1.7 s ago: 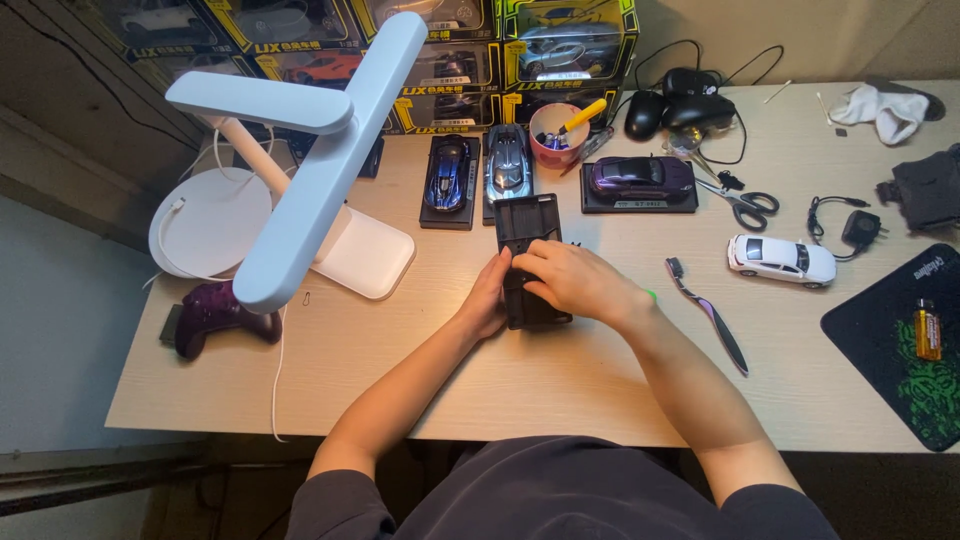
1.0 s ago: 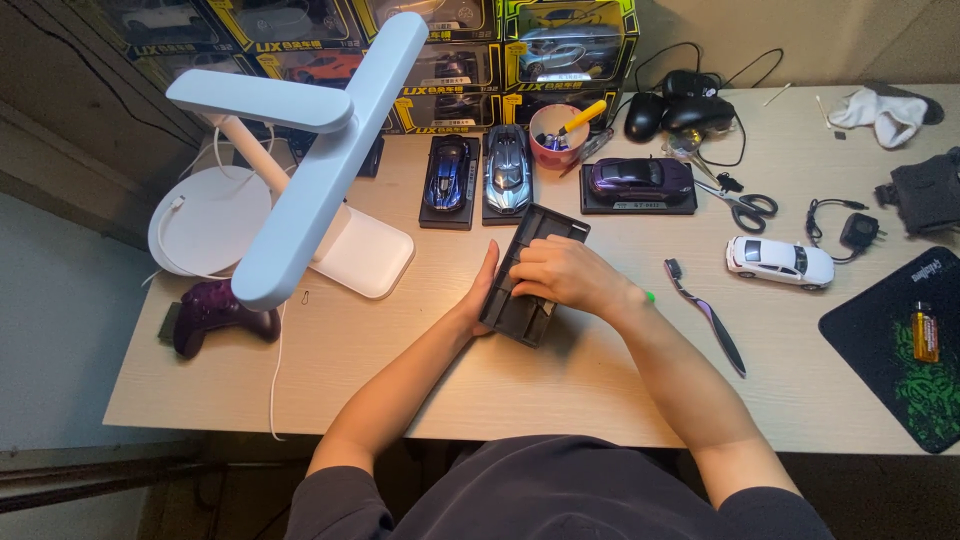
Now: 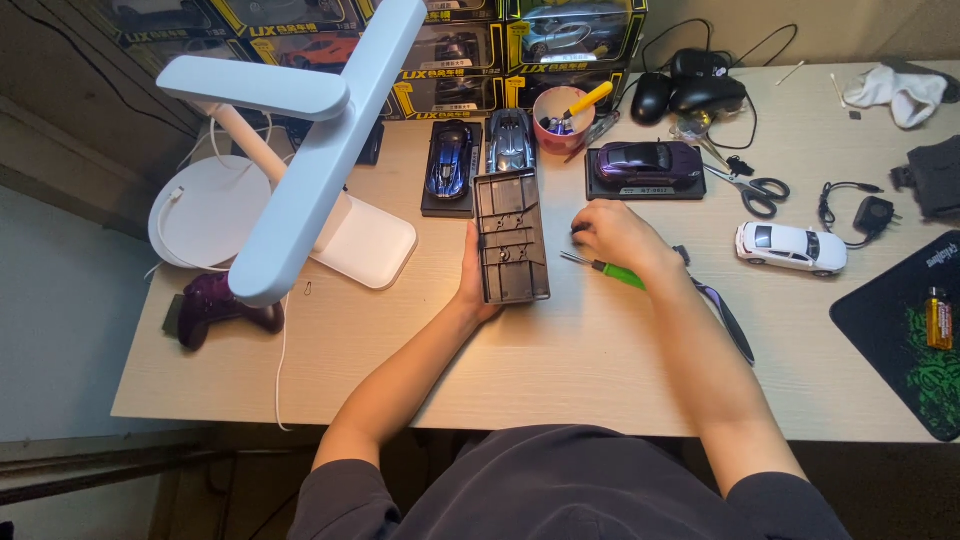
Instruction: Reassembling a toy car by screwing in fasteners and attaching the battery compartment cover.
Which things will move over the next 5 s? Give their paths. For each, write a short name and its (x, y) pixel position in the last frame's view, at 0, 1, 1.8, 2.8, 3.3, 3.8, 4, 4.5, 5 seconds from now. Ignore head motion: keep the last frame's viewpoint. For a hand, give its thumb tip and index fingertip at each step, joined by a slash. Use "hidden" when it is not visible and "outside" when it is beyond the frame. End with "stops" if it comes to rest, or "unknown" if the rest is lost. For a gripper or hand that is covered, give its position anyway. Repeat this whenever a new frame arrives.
black plastic toy car base: (511, 237) (528, 247) stops
small black screw fastener: (576, 233) (537, 227) (534, 227) (538, 227) stops
left hand: (468, 222)/(520, 218) (494, 225)/(534, 226) (496, 226)/(534, 226) (497, 226)/(534, 228) (505, 235)/(522, 235) stops
right hand: (577, 237)/(574, 229) (545, 228)/(542, 222) (537, 227)/(537, 225) (542, 230)/(545, 225) (542, 231)/(547, 230) (546, 231)/(558, 237) (542, 228)/(550, 229) (544, 240)/(543, 235) (540, 237)/(545, 227)

